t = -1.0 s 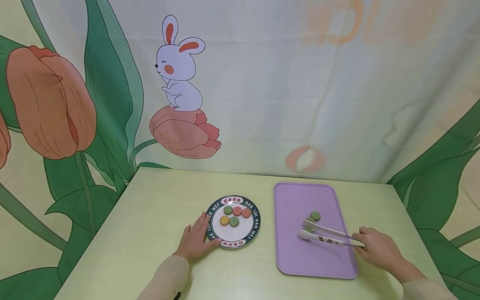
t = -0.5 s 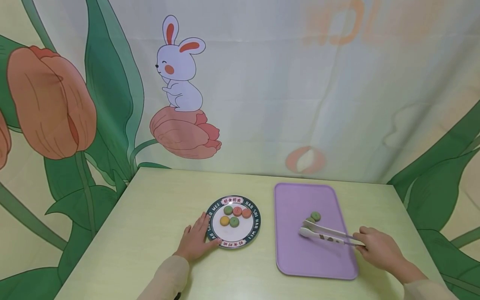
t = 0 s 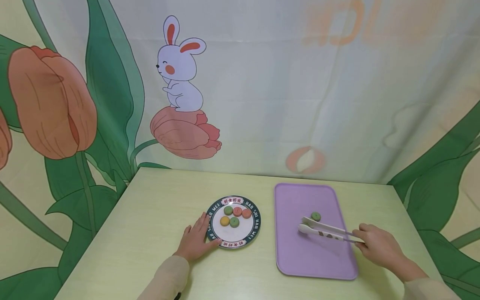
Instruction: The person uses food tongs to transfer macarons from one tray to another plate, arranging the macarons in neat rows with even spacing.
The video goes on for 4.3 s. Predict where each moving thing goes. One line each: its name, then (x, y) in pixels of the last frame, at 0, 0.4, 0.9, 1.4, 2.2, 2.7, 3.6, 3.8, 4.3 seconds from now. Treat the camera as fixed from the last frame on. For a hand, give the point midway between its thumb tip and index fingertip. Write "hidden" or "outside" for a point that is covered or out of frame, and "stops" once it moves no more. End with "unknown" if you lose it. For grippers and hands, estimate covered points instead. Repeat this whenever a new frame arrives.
white food tongs: (330, 231) (327, 229) (320, 227) (312, 225) (300, 223) (293, 222) (280, 221) (279, 222) (273, 221)
green macaron: (305, 225) (302, 223) (296, 222) (287, 220) (274, 218) (268, 217) (255, 218) (255, 218) (249, 218)
right hand: (336, 231) (333, 230) (327, 226) (320, 223) (307, 219) (300, 218) (290, 217) (289, 217) (284, 217)

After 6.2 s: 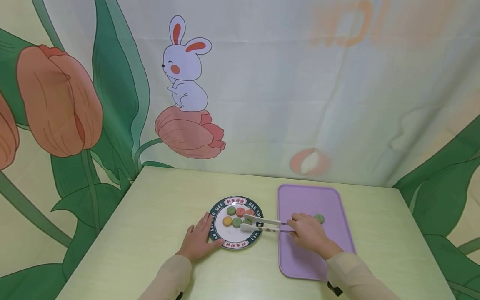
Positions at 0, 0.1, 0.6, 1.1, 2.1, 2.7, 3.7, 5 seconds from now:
white food tongs: (269, 225) (269, 225) (272, 223) (277, 221) (289, 223) (295, 225) (311, 227) (327, 228)
right hand: (280, 220) (280, 220) (284, 218) (288, 216) (300, 221) (304, 220) (320, 224) (333, 227)

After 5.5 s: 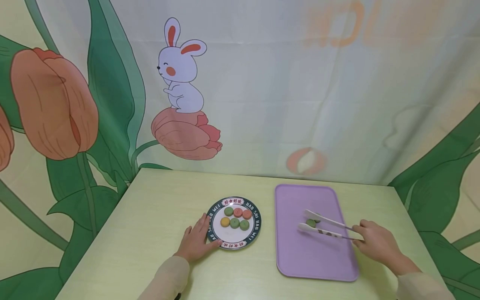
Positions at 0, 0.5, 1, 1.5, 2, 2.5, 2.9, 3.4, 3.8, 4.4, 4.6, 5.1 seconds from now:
white food tongs: (329, 227) (331, 228) (332, 229) (332, 229) (333, 228) (333, 228) (332, 227) (328, 224) (323, 223) (314, 222) (313, 222) (305, 222)
green macaron: (311, 223) (311, 223) (311, 223) (311, 223) (311, 221) (311, 220) (309, 218) (306, 217) (300, 216) (291, 215) (290, 215) (282, 215)
right hand: (335, 227) (337, 228) (337, 231) (337, 233) (337, 232) (337, 232) (337, 230) (333, 227) (329, 225) (320, 223) (318, 223) (312, 223)

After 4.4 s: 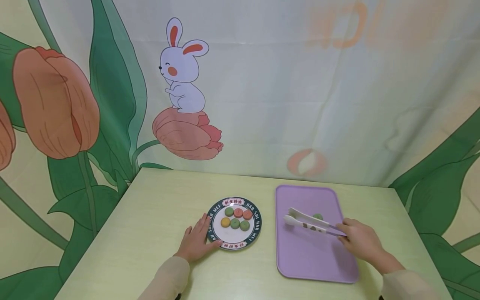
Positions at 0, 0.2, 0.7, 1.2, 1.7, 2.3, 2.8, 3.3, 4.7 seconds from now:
white food tongs: (315, 223) (313, 223) (306, 223) (300, 224) (293, 225) (285, 226) (275, 228) (268, 230) (250, 231)
green macaron: (292, 216) (290, 216) (282, 216) (277, 218) (270, 219) (261, 220) (253, 223) (245, 226) (229, 229)
right hand: (320, 224) (319, 224) (312, 224) (306, 222) (300, 223) (293, 225) (286, 226) (279, 227) (265, 226)

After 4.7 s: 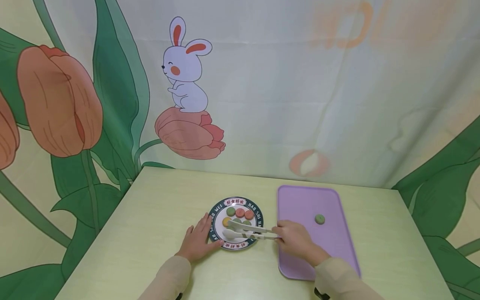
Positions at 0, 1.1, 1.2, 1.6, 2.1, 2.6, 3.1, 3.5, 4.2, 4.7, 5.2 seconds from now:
white food tongs: (252, 232) (245, 231) (245, 231) (244, 231) (247, 231) (252, 229) (258, 229) (266, 228) (278, 227) (288, 227) (294, 229)
right hand: (266, 227) (259, 226) (258, 226) (258, 226) (262, 226) (269, 224) (272, 223) (280, 223) (289, 225) (298, 226) (303, 228)

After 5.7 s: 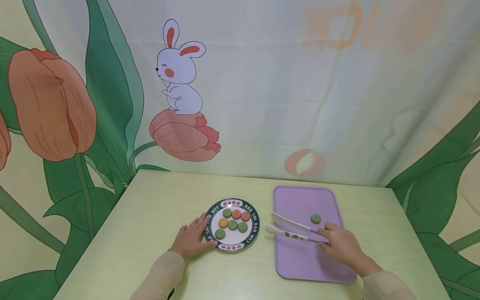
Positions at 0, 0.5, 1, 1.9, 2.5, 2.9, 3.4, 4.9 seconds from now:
white food tongs: (296, 230) (303, 231) (311, 229) (324, 227) (332, 226) (336, 225) stops
right hand: (304, 229) (310, 230) (318, 229) (330, 230) (336, 230) (339, 230) stops

